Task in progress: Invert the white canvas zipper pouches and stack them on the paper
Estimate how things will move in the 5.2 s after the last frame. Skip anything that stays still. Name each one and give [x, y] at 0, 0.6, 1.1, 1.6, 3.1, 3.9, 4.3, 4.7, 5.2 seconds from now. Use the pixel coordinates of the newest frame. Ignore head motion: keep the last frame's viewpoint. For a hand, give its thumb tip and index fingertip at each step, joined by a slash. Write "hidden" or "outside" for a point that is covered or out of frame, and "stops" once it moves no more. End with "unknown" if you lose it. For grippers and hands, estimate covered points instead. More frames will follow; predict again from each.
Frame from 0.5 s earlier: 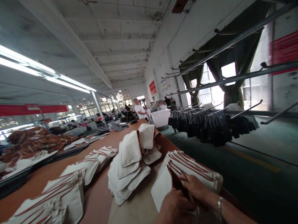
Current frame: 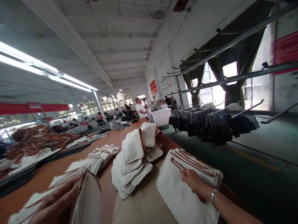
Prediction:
red-handled metal poking tool: [193, 185] outside outside outside outside outside outside outside outside
right hand: [181, 176]/[180, 176] outside outside outside outside outside outside outside outside

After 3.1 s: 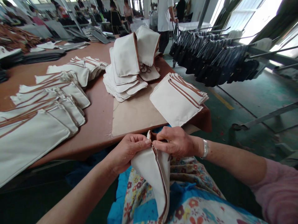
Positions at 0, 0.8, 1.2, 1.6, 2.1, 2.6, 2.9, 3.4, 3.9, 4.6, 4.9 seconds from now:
white canvas zipper pouch: [155, 173] [156, 171] [153, 154] [152, 168] [139, 173] [154, 161] [154, 164] [157, 168] [154, 171] [158, 169] [155, 165]
red-handled metal poking tool: [163, 138] [165, 133] [166, 114] [159, 125] [164, 133] [161, 129] [165, 127] [163, 127] [168, 137] [166, 130] [165, 129]
left hand: [154, 140]/[150, 149] [152, 146]/[149, 151] [142, 150]/[134, 157] [129, 176]/[134, 174] [142, 180]/[146, 164] [149, 145]/[148, 141] [151, 141]/[151, 142] [153, 137]/[154, 144] [153, 134]/[154, 145] [158, 144]/[150, 153] [146, 139]/[147, 150]
right hand: [162, 149]/[154, 149] [155, 145]/[159, 146] [157, 128]/[154, 124] [150, 144]/[150, 142] [146, 145]/[139, 137] [150, 137]/[149, 138] [155, 134]/[155, 138] [155, 138]/[156, 138] [160, 141]/[157, 144] [156, 146]/[161, 148] [154, 141]/[157, 144]

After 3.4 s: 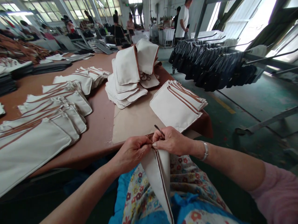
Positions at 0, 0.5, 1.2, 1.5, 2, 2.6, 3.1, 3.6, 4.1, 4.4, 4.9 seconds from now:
white canvas zipper pouch: [158, 177] [155, 180] [159, 178] [156, 173] [115, 142] [123, 67] stops
white canvas zipper pouch: [174, 108] [174, 108] [174, 108] [174, 108] [174, 108] [174, 108] [171, 105] [149, 118] [155, 189] [157, 189] [154, 181]
red-handled metal poking tool: [162, 134] [167, 146] [164, 139] [164, 138] hidden hidden hidden hidden [159, 127] [152, 147] [154, 139]
left hand: [152, 145]/[153, 152] [152, 142]/[154, 154] [156, 153]/[149, 162] [145, 148]/[146, 159] unknown
right hand: [155, 146]/[155, 146] [159, 150]/[156, 152] [154, 156]/[160, 156] [152, 150]/[155, 153] [108, 117]/[111, 116] [190, 91]/[189, 93] [186, 98]/[183, 99] [184, 99]/[185, 99] [146, 139]/[134, 125] [136, 154]/[126, 148] [139, 150]/[132, 142]

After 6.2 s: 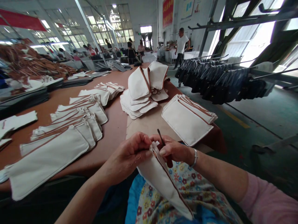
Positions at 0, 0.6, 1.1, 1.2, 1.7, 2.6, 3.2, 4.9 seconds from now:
white canvas zipper pouch: [161, 177] [155, 185] [164, 188] [165, 188] [167, 190] [171, 193] [174, 193] [170, 180]
red-handled metal poking tool: [164, 147] [166, 145] [166, 146] [167, 146] [166, 146] [171, 144] hidden [176, 133]
left hand: [153, 152]/[151, 149] [146, 150]/[149, 145] [157, 154]/[155, 151] [160, 159]/[157, 158] [162, 156]/[157, 161] [161, 160]/[161, 166] [167, 161]/[164, 168] unknown
right hand: [162, 155]/[149, 146] [161, 170]/[162, 155] [161, 156]/[165, 157] [162, 156]/[166, 158] [161, 160]/[162, 159] [166, 158]/[164, 158] [171, 166]/[167, 160] [172, 146]/[172, 140]

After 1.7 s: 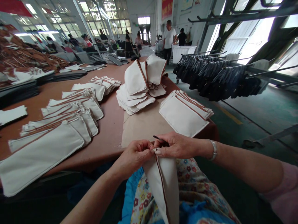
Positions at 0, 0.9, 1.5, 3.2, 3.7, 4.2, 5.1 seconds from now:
white canvas zipper pouch: [162, 184] [164, 186] [166, 186] [166, 168] [151, 185] [160, 179] [162, 181]
red-handled metal poking tool: [162, 141] [167, 139] hidden [173, 128] [158, 144] [165, 138] [167, 139]
left hand: [158, 151]/[153, 155] [157, 155]/[157, 160] [163, 156]/[160, 162] unknown
right hand: [157, 155]/[158, 154] [162, 152]/[160, 153] [167, 160]/[163, 155] [168, 141]/[169, 135] [153, 160]/[152, 158] [160, 151]/[156, 147] [161, 152]/[163, 152]

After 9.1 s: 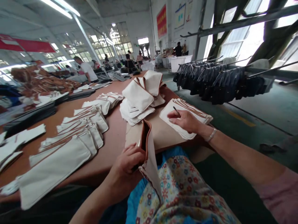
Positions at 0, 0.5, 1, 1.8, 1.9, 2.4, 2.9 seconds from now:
white canvas zipper pouch: [149, 159] [144, 218] [147, 189] [153, 189] [153, 189] [153, 190] [156, 193]
red-handled metal poking tool: [178, 114] [145, 161] [154, 148] [159, 147] [159, 148] [160, 150] [162, 152]
left hand: [147, 165]/[146, 171] [141, 205]/[144, 197] [146, 164]/[145, 168] [151, 161]/[150, 169] [151, 164]/[149, 169] [153, 163]/[149, 171] [154, 165]/[149, 173]
right hand: [171, 121]/[169, 117] [141, 199]/[142, 172] [148, 159]/[152, 159] [152, 159]/[152, 160] [152, 160]/[150, 162] [159, 162]/[153, 161] [154, 167]/[158, 169]

